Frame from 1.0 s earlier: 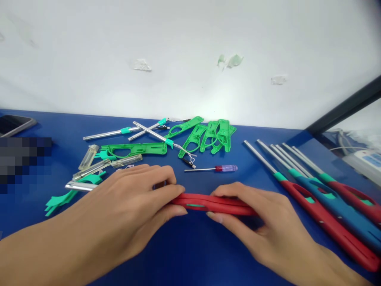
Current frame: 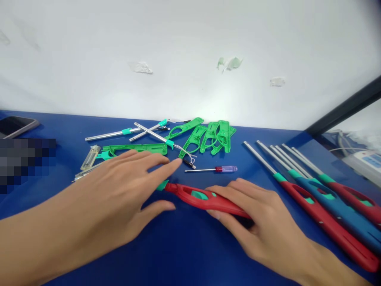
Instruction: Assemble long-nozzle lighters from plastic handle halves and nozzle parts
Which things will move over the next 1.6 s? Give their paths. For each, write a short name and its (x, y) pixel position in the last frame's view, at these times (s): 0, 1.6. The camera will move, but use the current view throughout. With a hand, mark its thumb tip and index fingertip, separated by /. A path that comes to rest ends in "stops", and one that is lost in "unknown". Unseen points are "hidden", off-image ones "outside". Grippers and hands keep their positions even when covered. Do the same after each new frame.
red long-nozzle lighter: (188, 195) (186, 208)
right hand: (215, 208)/(206, 195) (214, 225)/(206, 194)

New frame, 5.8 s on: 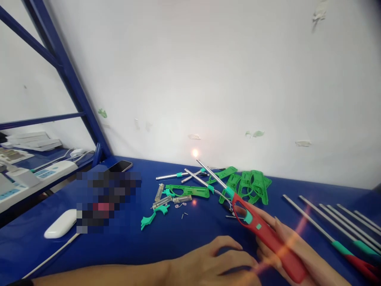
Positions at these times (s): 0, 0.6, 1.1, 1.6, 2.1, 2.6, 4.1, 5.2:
red long-nozzle lighter: (247, 214) (247, 213) (246, 211) (249, 212) (249, 213) (254, 216) (246, 234) (235, 246)
left hand: outside outside/(239, 279) outside outside (257, 285)/outside (257, 283)/outside (230, 237)/(245, 219) (241, 252)/(249, 256)

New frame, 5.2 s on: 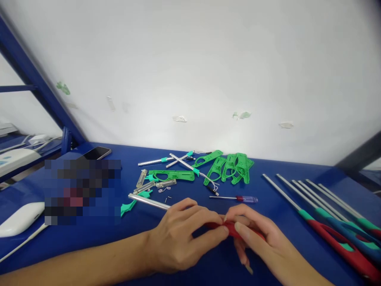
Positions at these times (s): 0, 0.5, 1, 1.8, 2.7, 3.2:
red long-nozzle lighter: (214, 225) (217, 216) (216, 215) (211, 213) (210, 217) (210, 247)
left hand: (220, 231)/(227, 233) (219, 224)/(221, 227) (214, 220)/(221, 229) (218, 218)/(227, 216) (221, 225)/(230, 223) (207, 234)/(218, 239)
right hand: (233, 222)/(222, 226) (232, 232)/(221, 225) (228, 227)/(223, 227) (234, 223)/(220, 203) (232, 235)/(225, 209) (238, 272)/(222, 219)

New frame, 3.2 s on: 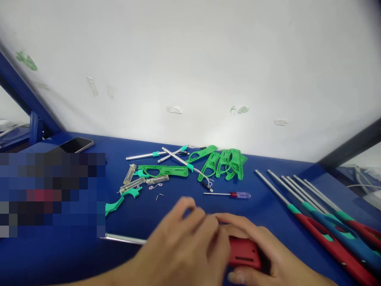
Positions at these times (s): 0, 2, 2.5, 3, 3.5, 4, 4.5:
red long-nozzle lighter: (205, 248) hidden hidden (218, 221) (205, 222) stops
purple-handled screwdriver: (230, 195) (255, 199) (290, 200) (310, 206) (297, 217) (325, 239) (301, 232)
small metal screw: (161, 195) (199, 184) (218, 202) (241, 223) (238, 226) (257, 240) hidden
right hand: (233, 272)/(217, 216) (260, 210)/(260, 200) (298, 179)/(285, 194) (327, 191)/(307, 198) (310, 211)/(292, 220) (325, 237)/(312, 245) (283, 233)/(294, 240)

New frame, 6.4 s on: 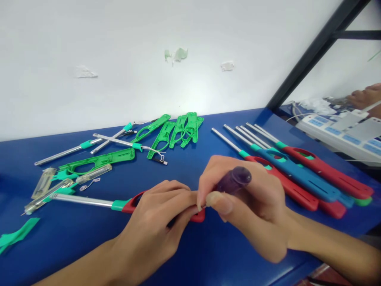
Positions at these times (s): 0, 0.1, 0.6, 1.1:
purple-handled screwdriver: (221, 188) (222, 189) (217, 192) (211, 195)
right hand: (205, 203)/(201, 212) (207, 205)/(199, 213) (199, 204)/(195, 210) (215, 211)/(183, 175)

